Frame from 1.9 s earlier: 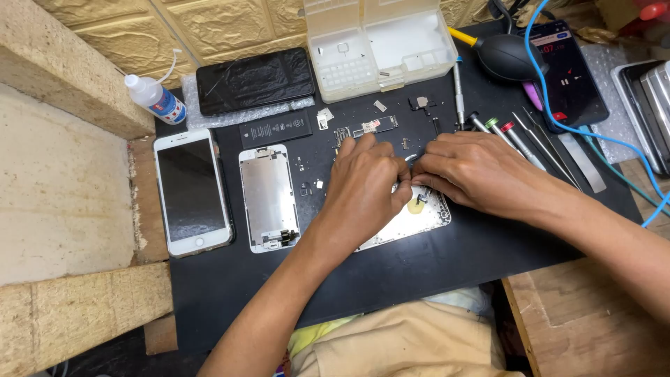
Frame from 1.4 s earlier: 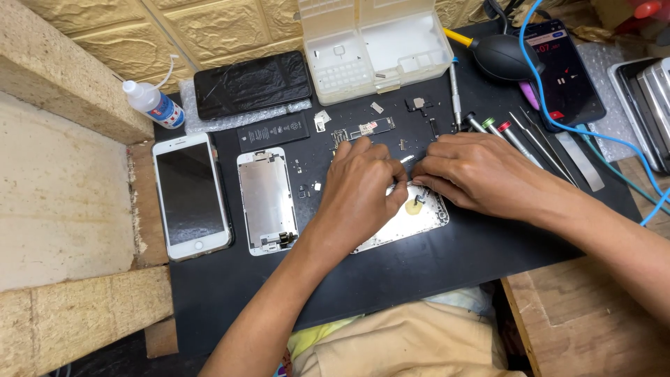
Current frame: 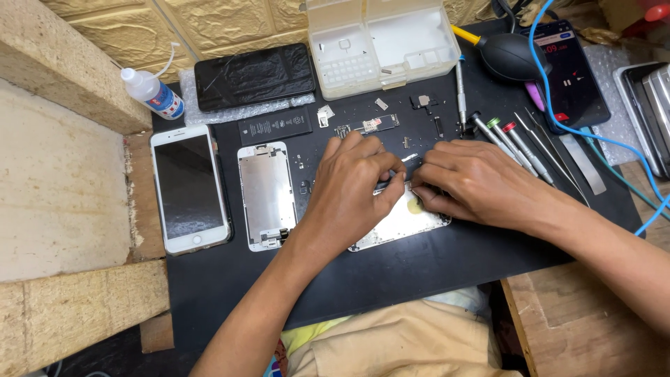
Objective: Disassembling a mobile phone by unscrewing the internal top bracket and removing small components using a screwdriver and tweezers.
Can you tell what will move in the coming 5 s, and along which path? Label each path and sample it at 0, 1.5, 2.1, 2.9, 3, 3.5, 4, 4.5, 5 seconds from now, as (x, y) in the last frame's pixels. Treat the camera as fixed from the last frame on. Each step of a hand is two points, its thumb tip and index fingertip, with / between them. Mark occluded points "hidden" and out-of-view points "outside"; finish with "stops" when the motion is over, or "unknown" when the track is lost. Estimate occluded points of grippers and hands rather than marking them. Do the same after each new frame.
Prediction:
left hand: (399, 174)/(398, 177) (404, 172)/(410, 179) (407, 178)/(413, 183) (393, 170)/(394, 171) (394, 171)/(395, 172) (397, 177)/(399, 179) (400, 183)/(402, 185) (403, 181)/(402, 185) (398, 177)/(399, 179)
right hand: (412, 188)/(429, 188) (421, 169)/(425, 172) (422, 173)/(424, 169) (418, 183)/(422, 182) (419, 184)/(423, 182) (415, 186)/(426, 186) (418, 186)/(432, 185) (424, 186)/(426, 181) (418, 187)/(424, 181)

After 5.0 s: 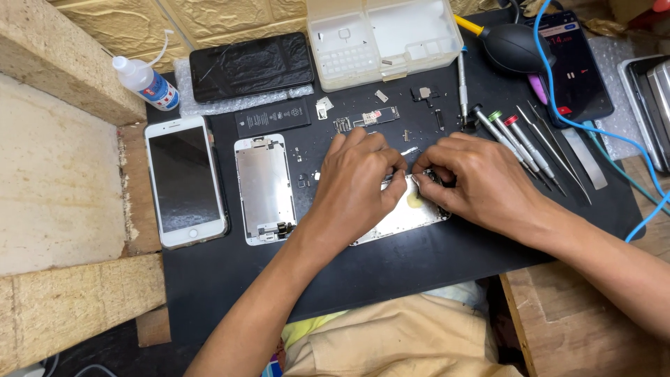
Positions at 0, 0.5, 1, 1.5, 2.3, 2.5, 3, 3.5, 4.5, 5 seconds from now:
small black flex cable: (416, 185) (412, 186) (419, 188) (424, 194) (424, 194) (424, 194) (430, 192) (433, 187) (419, 160) (417, 161)
left hand: (397, 171)/(398, 173) (400, 176)/(401, 176) (401, 176)/(401, 177) (399, 164)/(397, 162) (395, 165)/(393, 167) (405, 177)/(398, 179) (423, 188)/(407, 199) (421, 181)/(412, 181) (397, 155)/(398, 162) (399, 157)/(400, 163)
right hand: (417, 181)/(422, 175) (414, 182)/(429, 178) (422, 177)/(426, 170) (433, 183)/(433, 175) (419, 201)/(421, 194) (447, 183)/(442, 176) (451, 188)/(450, 180) (446, 190)/(445, 181) (427, 180)/(429, 163) (425, 174)/(432, 166)

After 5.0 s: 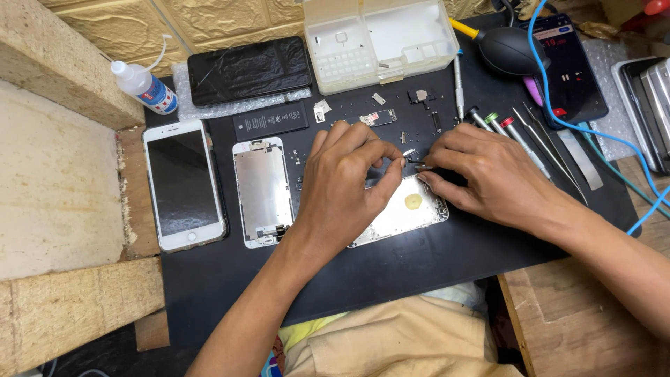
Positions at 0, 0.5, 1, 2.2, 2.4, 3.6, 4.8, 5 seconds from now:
red-capped precision screwdriver: (527, 150) (527, 150) (527, 150) (527, 150) (527, 150) (525, 148) (504, 170) (491, 176)
left hand: (397, 159)/(398, 165) (399, 159)/(398, 166) (401, 161)/(399, 166) (401, 162)/(399, 167) (400, 162)/(399, 167) (385, 156)/(383, 160) (401, 164)/(396, 165) (400, 163)/(393, 166)
right hand: (422, 176)/(429, 168) (423, 179)/(429, 168) (422, 176)/(426, 167) (421, 179)/(425, 167) (419, 179)/(426, 167) (511, 158)/(528, 144) (470, 178)/(480, 170) (458, 181)/(471, 174)

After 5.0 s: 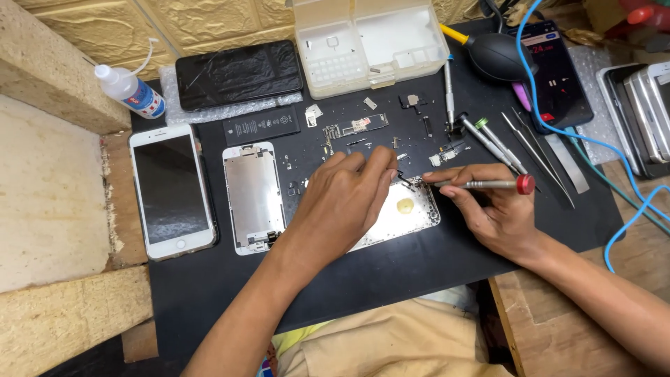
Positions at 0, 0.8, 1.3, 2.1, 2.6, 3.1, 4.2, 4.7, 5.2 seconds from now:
red-capped precision screwdriver: (479, 184) (469, 191) (466, 193) (466, 199) (467, 200) (465, 200) (463, 201) (462, 204) (467, 204)
right hand: (447, 188)/(460, 182) (441, 194)/(451, 186) (439, 197)/(452, 187) (438, 200)/(446, 198) (436, 202)/(442, 200) (435, 200)/(446, 196) (427, 195)/(437, 195) (428, 196)/(438, 197) (434, 194)/(444, 197)

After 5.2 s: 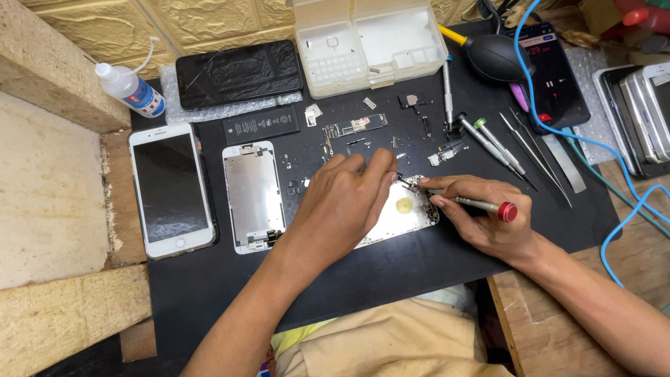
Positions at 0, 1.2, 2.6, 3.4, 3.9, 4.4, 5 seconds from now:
left hand: (387, 174)/(390, 176) (387, 173)/(391, 175) (387, 174)/(390, 173) (399, 173)/(402, 173) (404, 176)/(406, 179) stops

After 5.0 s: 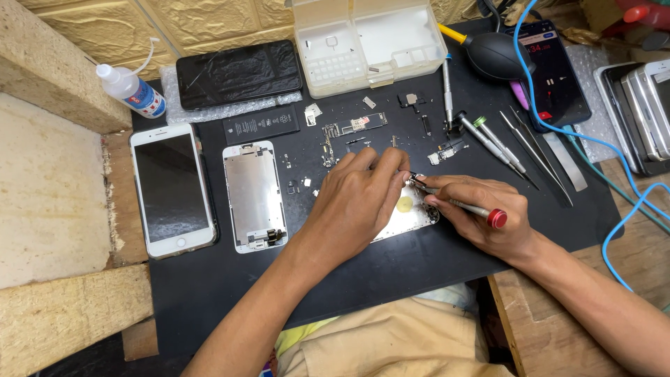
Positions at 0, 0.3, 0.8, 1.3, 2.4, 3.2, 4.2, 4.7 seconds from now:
red-capped precision screwdriver: (461, 204) (461, 205) (459, 207) (459, 206) (509, 194) (457, 213) (458, 216) (457, 219)
small black flex cable: (414, 177) (413, 177) (415, 179) (416, 179) (417, 183) (413, 185) (416, 190) (415, 191)
right hand: (429, 195)/(436, 198) (428, 194)/(436, 198) (428, 197)/(435, 200) (428, 196)/(434, 199) (471, 188)/(476, 188) (421, 195)/(421, 191) stops

